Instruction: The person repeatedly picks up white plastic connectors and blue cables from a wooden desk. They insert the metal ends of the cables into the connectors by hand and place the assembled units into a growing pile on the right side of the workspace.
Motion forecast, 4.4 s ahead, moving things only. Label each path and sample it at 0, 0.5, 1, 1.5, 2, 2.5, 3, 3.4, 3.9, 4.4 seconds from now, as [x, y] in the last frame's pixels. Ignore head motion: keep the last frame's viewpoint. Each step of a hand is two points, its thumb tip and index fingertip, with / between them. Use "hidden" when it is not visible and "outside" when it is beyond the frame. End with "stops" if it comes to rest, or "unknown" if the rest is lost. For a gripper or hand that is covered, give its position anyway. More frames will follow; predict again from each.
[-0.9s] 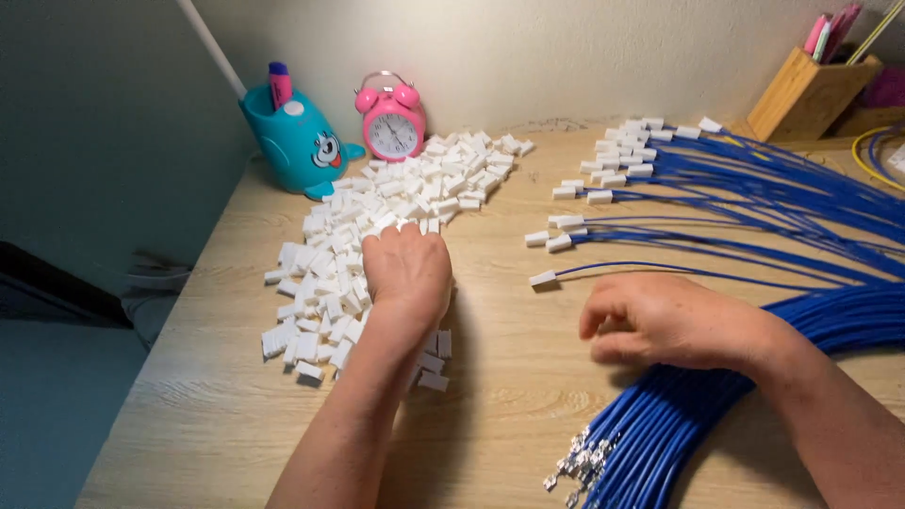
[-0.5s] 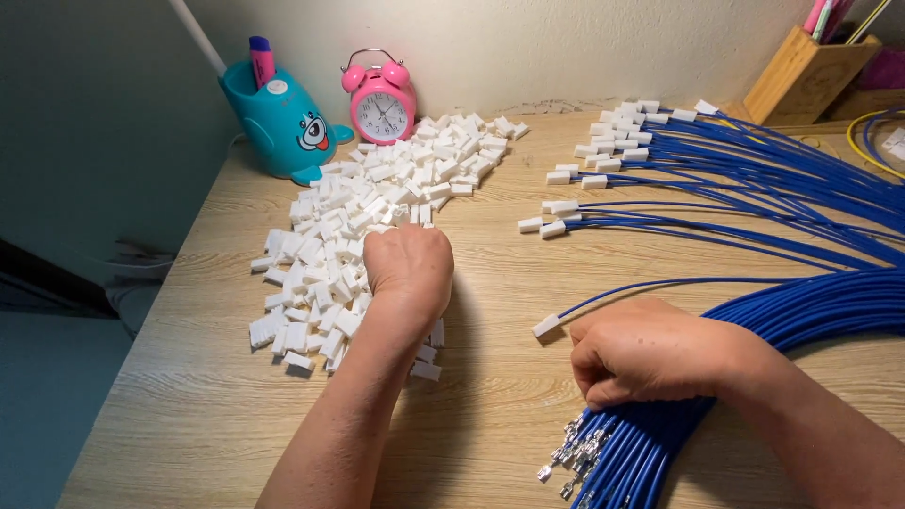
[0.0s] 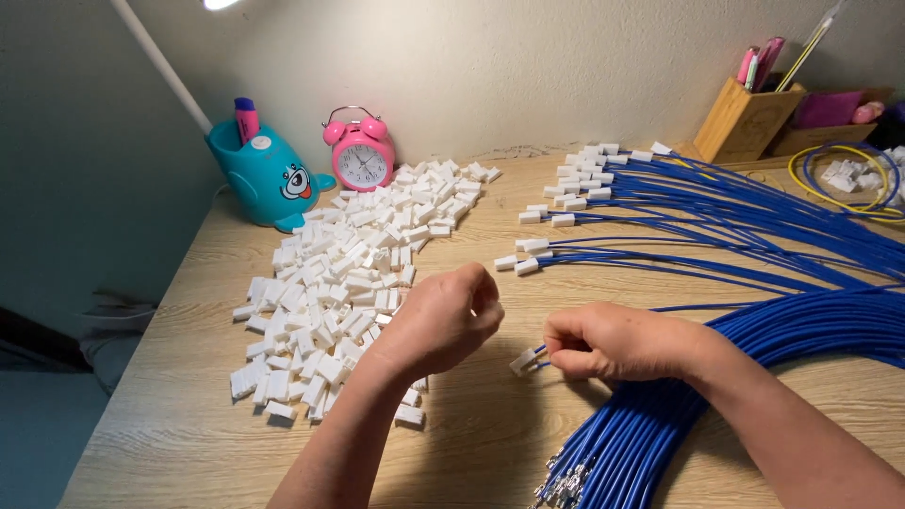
blue cable with white connector: [679, 308] [696, 224] [664, 239] [664, 239] [664, 239] [664, 239] [664, 239] hidden hidden hidden
white plastic connector: hidden hidden [523, 286] [518, 283] [521, 284] [522, 287] [530, 296] [498, 285] [498, 285] hidden
blue cable with metal terminal: hidden hidden [673, 282] [652, 272] [659, 280] [660, 283] [648, 299] [652, 267] stops
left hand: [489, 312]/[487, 301] [510, 293]/[517, 282] [533, 296]/[528, 279] [526, 296]/[527, 273] [522, 291]/[527, 271] [522, 291]/[529, 276] [527, 300]/[535, 283] [446, 246]/[458, 230] [441, 243]/[446, 246] [477, 251]/[487, 250]
right hand: [561, 366]/[565, 367] [604, 198]/[606, 199] [552, 264]/[543, 262] [556, 265]/[556, 263] [550, 270]/[554, 273] [543, 277]/[548, 280] [537, 287]/[540, 289] [604, 238]/[600, 207] [572, 446]/[564, 439] [578, 446]/[571, 448]

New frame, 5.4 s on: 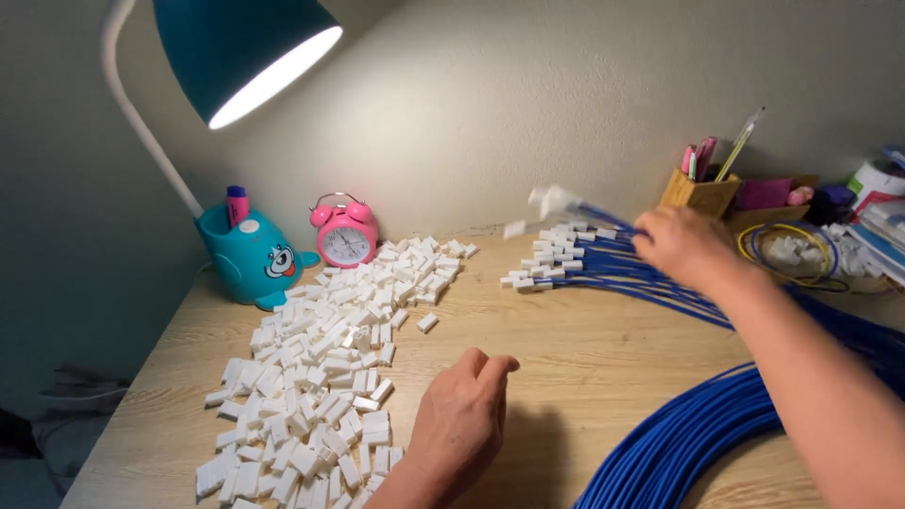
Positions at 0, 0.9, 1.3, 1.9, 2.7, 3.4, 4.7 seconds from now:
bunch of blue cables with white connectors: [693, 254] [626, 284] stops
small bunch of blue cables with metal terminals: hidden [668, 463] [631, 359] [613, 356] [616, 365] [621, 368] [620, 357]
white plastic connector: hidden hidden [433, 344] [449, 345] [469, 346] stops
left hand: [495, 386]/[509, 368] [482, 385]/[484, 361] [439, 348]/[453, 331] [471, 342]/[479, 333] [470, 352]/[475, 324] [490, 359]/[482, 327] [468, 339]/[468, 334]
right hand: [631, 249]/[637, 242] [601, 487]/[601, 472] [562, 367]/[565, 363] [514, 333]/[515, 332] [508, 341]/[511, 341] [508, 338]/[509, 336] [512, 349]/[513, 348]

